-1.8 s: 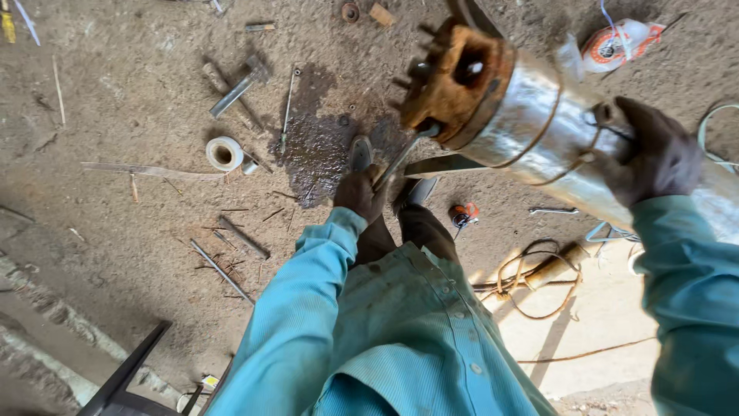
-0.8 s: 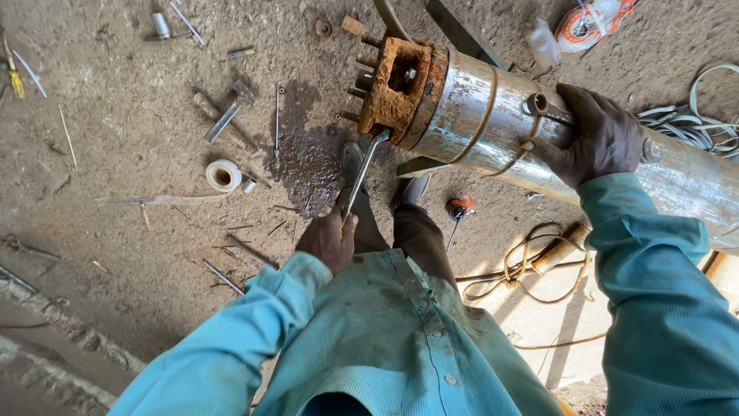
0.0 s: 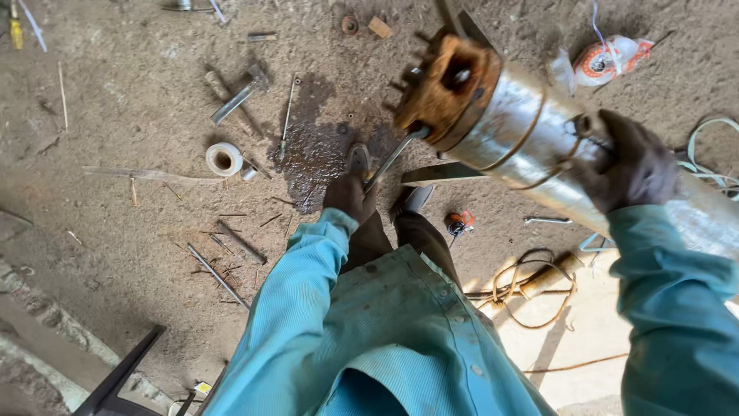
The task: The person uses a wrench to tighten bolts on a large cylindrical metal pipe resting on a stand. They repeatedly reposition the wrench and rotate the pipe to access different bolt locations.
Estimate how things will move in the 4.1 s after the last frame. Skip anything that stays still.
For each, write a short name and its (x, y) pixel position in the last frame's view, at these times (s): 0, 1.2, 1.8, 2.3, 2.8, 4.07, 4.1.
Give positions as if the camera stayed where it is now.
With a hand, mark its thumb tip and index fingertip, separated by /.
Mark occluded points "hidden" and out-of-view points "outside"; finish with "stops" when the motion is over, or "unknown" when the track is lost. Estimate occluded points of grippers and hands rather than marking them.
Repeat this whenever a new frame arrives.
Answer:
large rusty metal cylinder: (577, 156) (568, 175) (584, 178) (583, 163) (576, 167) (576, 182) (575, 185)
silver ring wrench: (389, 161) (385, 173) (380, 185) (394, 153) (392, 165) (366, 177) (366, 183)
left hand: (377, 183)/(364, 186) (376, 211)/(361, 208) (373, 197)/(369, 193) (386, 175)/(382, 179) (368, 218)/(358, 217) (366, 179)/(363, 177) (364, 172)/(362, 170)
right hand: (561, 163)/(604, 124) (554, 179)/(591, 143) (552, 186)/(599, 138) (570, 170)/(618, 134) (568, 178)/(614, 142) (522, 206)/(599, 154) (520, 207)/(600, 157)

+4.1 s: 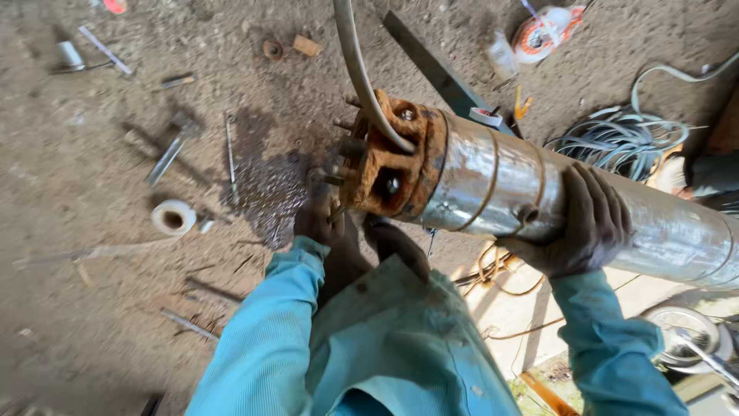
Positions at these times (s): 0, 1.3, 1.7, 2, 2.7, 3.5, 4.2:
large rusty metal cylinder: (548, 202) (558, 194) (559, 184) (566, 191) (536, 190) (546, 177) (539, 172)
silver ring wrench: (338, 211) (350, 159) (338, 158) (349, 171) (356, 174) (360, 203) (346, 192)
left hand: (334, 201)/(333, 198) (340, 216)/(336, 203) (338, 211)/(319, 204) (343, 217)/(329, 223) (337, 195)/(332, 195) (358, 257)/(348, 260) (347, 237)/(347, 228)
right hand: (496, 232)/(571, 169) (535, 161)/(560, 131) (528, 161)/(555, 130) (520, 166)/(553, 130) (524, 181)/(558, 148) (531, 170)/(560, 140) (531, 178)/(565, 142)

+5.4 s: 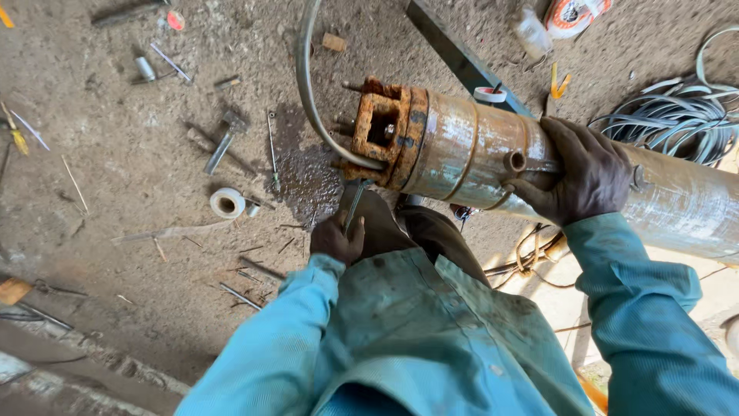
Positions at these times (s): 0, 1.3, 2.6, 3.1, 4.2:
large rusty metal cylinder: (548, 173) (551, 166) (520, 170) (560, 169) (522, 164)
silver ring wrench: (353, 207) (356, 204) (345, 210) (350, 204) (321, 215)
left hand: (363, 215)/(352, 219) (357, 238)/(346, 240) (344, 243)/(335, 238) (351, 227)/(343, 232) (325, 248)/(313, 226)
right hand: (506, 180)/(551, 126) (513, 164)/(552, 118) (516, 177)/(555, 129) (493, 179)/(541, 111) (498, 190)/(554, 130)

